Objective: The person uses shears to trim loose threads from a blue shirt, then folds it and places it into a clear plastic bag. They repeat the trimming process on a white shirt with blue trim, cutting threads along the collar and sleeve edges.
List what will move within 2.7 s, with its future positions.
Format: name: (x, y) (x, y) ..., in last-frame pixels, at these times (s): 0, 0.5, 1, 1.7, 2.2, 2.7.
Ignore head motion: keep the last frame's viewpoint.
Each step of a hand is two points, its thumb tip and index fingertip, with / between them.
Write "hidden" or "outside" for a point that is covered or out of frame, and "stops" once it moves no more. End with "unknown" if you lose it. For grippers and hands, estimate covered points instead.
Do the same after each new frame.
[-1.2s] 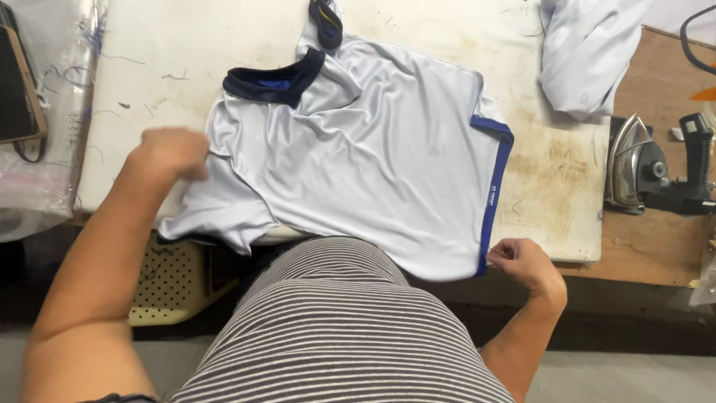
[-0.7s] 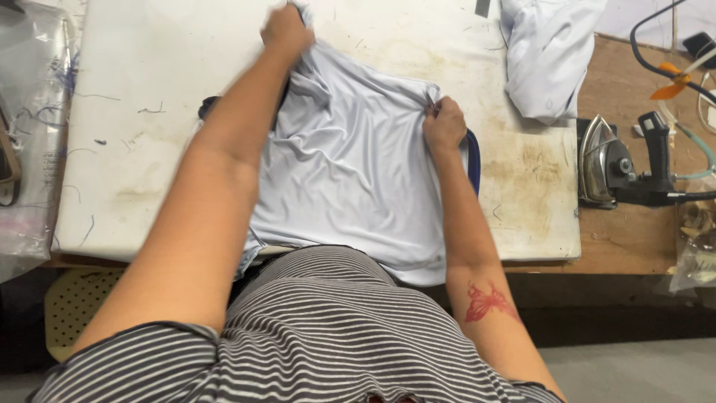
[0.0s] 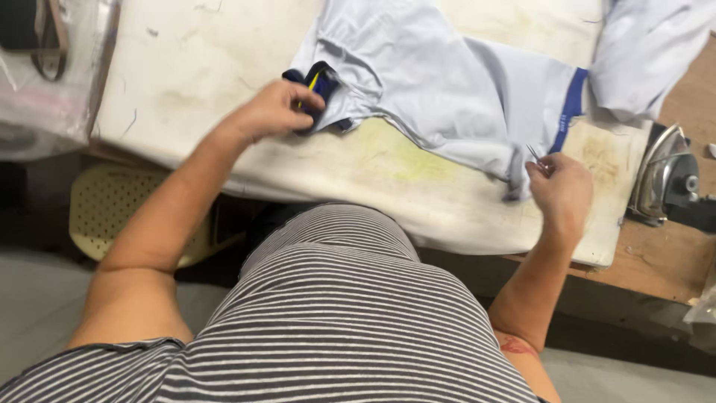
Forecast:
white shirt with blue trim: (436, 90) (445, 102) (452, 97) (452, 97) (451, 95) (464, 97)
small black thread shears: (537, 159) (369, 73) (378, 91) (369, 90) (371, 93) (405, 59)
left hand: (311, 118)/(326, 100) (341, 100)/(338, 65) (344, 84)/(346, 66) (349, 86)/(356, 72) (354, 92)/(356, 79) (362, 86)/(362, 81)
right hand: (529, 163)/(539, 159) (356, 79)/(350, 79) (369, 91)/(378, 85) (363, 90)/(372, 92) (354, 95)/(377, 70) (390, 67)/(382, 73)

